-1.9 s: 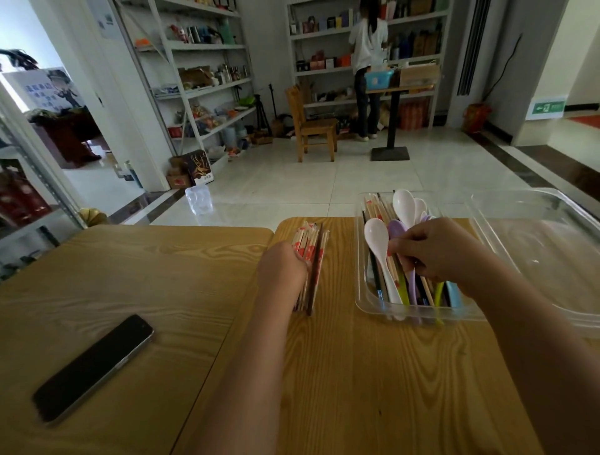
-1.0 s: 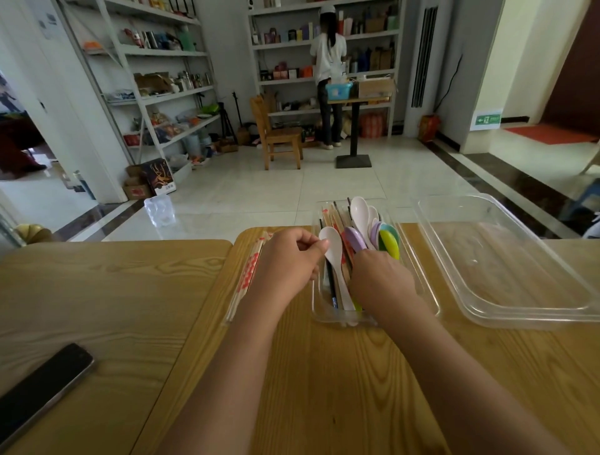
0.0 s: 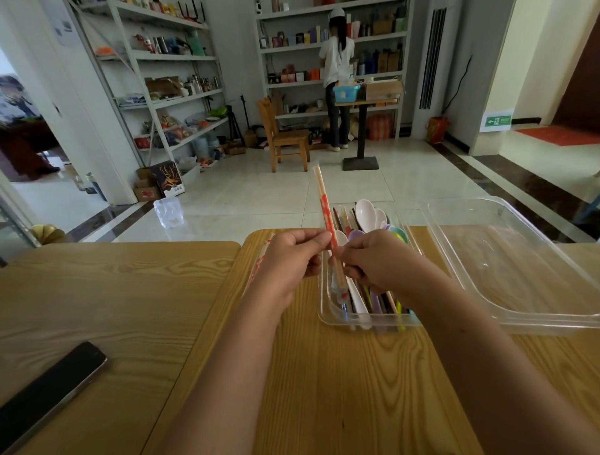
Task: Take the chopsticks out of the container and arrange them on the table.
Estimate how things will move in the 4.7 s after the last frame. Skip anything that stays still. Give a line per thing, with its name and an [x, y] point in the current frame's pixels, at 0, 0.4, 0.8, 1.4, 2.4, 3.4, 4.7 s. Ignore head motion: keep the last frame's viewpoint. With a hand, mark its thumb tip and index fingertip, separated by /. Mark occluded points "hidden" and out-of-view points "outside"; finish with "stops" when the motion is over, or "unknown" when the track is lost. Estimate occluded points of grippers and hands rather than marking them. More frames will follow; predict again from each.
chopsticks in red-printed wrapper: [332, 235] [287, 240] [276, 269] hidden hidden hidden hidden
dark brown chopstick: hidden hidden hidden hidden [337, 234] [286, 267] [291, 292]
black chopstick with blue end: [337, 281] [337, 281] [337, 281] [337, 281] [337, 281] [337, 281] [336, 241]
left hand: [328, 236]/[332, 236] [286, 243]/[288, 242] [283, 272]/[278, 272] [300, 249]/[291, 253] [323, 236]/[326, 239] [295, 268]/[290, 267] [310, 239]/[308, 242]
right hand: [339, 254]/[340, 270] [340, 250]/[342, 261] [342, 251]/[344, 257] [362, 241]/[373, 257] [348, 259]/[355, 274] [343, 243]/[352, 266] [348, 285]/[352, 277]

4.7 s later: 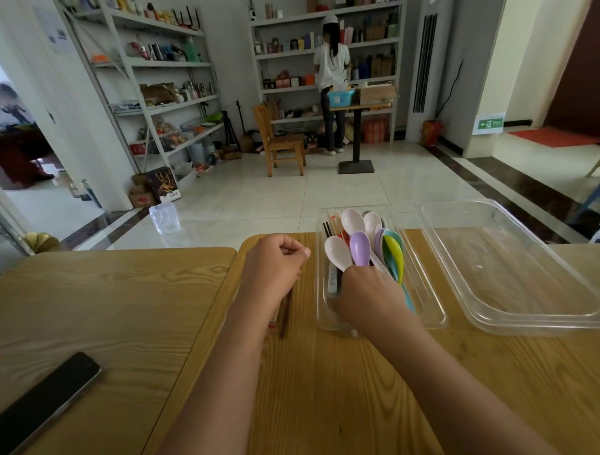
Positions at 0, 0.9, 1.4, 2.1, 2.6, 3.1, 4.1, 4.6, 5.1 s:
black chopstick with blue end: [331, 246] [300, 241] [273, 273] [266, 284] stops
light wooden chopstick: hidden hidden hidden hidden hidden hidden [259, 239] [292, 269] [282, 299]
left hand: [305, 244]/[303, 247] [304, 243]/[303, 247] [278, 282]/[273, 283] [274, 276]/[270, 277] [311, 243]/[310, 249] [316, 243]/[318, 255] [274, 253]/[274, 257] [286, 284]/[287, 285] [287, 256]/[287, 262]
right hand: [344, 290]/[348, 281] [307, 269]/[325, 290] [329, 250]/[345, 273] [355, 242]/[363, 263] [344, 287]/[347, 269] [344, 293]/[353, 281] [331, 241]/[339, 253] [343, 245]/[352, 259] [349, 287]/[355, 279]

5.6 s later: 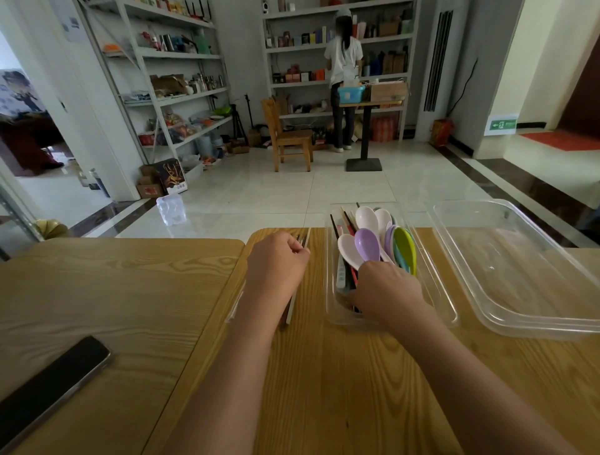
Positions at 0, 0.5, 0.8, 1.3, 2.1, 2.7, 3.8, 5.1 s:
black chopstick with blue end: [342, 249] [347, 250] [346, 237] [330, 225] [278, 278] hidden hidden [278, 284]
chopsticks in red-printed wrapper: hidden hidden hidden hidden hidden hidden [357, 234] [264, 264]
left hand: [303, 246]/[301, 250] [307, 244]/[305, 251] [324, 243]/[324, 246] [336, 240]/[334, 239] [274, 275]/[266, 273] [340, 246]/[340, 250] [340, 239]/[343, 245] [267, 262]/[265, 268]
right hand: [354, 285]/[363, 276] [343, 272]/[355, 286] [343, 261]/[354, 266] [330, 255]/[344, 265] [346, 237]/[360, 265] [393, 239]/[398, 252] [372, 282]/[369, 277] [331, 262]/[340, 271]

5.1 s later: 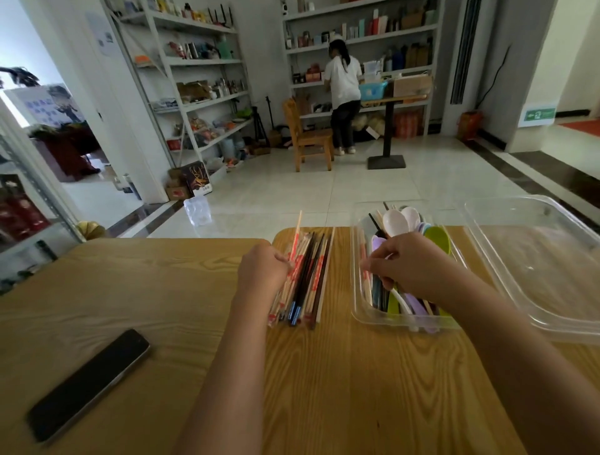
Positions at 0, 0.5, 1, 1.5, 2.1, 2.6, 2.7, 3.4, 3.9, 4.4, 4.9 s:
chopsticks in red-printed wrapper: [291, 263] [297, 275] [300, 273] hidden hidden hidden hidden hidden hidden hidden hidden
chopsticks in red-printed wrapper: [366, 272] [366, 272] [366, 269] [375, 233] [326, 217] [302, 263] [301, 264] hidden hidden hidden hidden
left hand: [293, 261]/[292, 266] [291, 261]/[291, 270] [302, 243]/[301, 259] [340, 234]/[345, 243] [329, 226]/[333, 232] [305, 269]/[301, 275] [306, 272]/[300, 275] [339, 220]/[339, 233] [358, 226]/[364, 240] [357, 221]/[363, 234] [354, 221]/[361, 233]
right hand: [359, 261]/[368, 270] [396, 250]/[400, 266] [367, 287]/[379, 298] [387, 257]/[383, 267] [365, 253]/[361, 268] [374, 245]/[376, 262] [377, 245]/[381, 264] [386, 273]/[388, 267] [400, 241]/[401, 236] [386, 241]/[400, 242] [406, 240]/[403, 242]

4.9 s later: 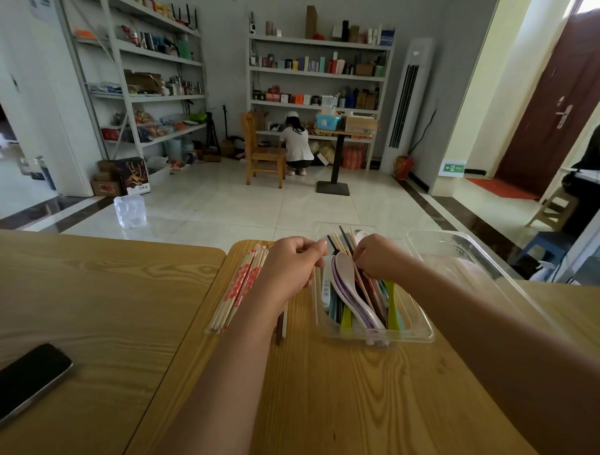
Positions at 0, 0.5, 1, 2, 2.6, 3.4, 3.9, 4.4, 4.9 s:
light wooden chopstick: [349, 246] [353, 252] [346, 224] [273, 269] [287, 263] hidden hidden hidden hidden
chopsticks in red-printed wrapper: hidden hidden hidden hidden hidden [360, 249] [361, 256] [350, 245] [262, 263]
left hand: [323, 238]/[327, 250] [322, 240]/[327, 251] [333, 248]/[329, 248] [265, 289]/[260, 294] [291, 267]/[284, 276] [343, 268]/[335, 270] [339, 266]/[333, 268] [335, 252]/[340, 252] [264, 254]/[262, 264]
right hand: [361, 260]/[358, 262] [363, 292]/[362, 286] [345, 224]/[348, 235] [355, 259]/[361, 276] [379, 267]/[379, 283] [364, 286]/[373, 289] [366, 274]/[372, 286] [348, 261]/[346, 271] [346, 256]/[347, 269]

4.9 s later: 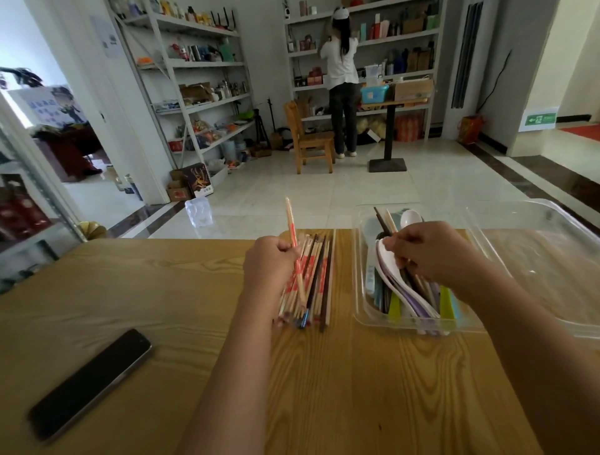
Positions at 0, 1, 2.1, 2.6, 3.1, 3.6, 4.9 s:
chopsticks in red-printed wrapper: [295, 253] [307, 274] [307, 274] [307, 274] hidden hidden hidden
dark brown chopstick: [385, 230] [385, 230] [402, 216] [392, 221] [308, 258] [312, 259] hidden
chopsticks in red-printed wrapper: hidden [418, 257] [418, 257] [418, 257] [418, 257] [418, 257] [419, 230]
left hand: [300, 245]/[299, 254] [379, 246]/[380, 245] [395, 254]/[391, 250] [396, 256]/[397, 254] [301, 278]/[299, 283] [310, 294]/[303, 294] [376, 250]/[377, 248]
right hand: [383, 241]/[386, 254] [427, 258]/[428, 265] [394, 235]/[395, 257] [388, 234]/[389, 252] [398, 227]/[408, 254] [410, 231]/[418, 255] [402, 265]/[417, 275]

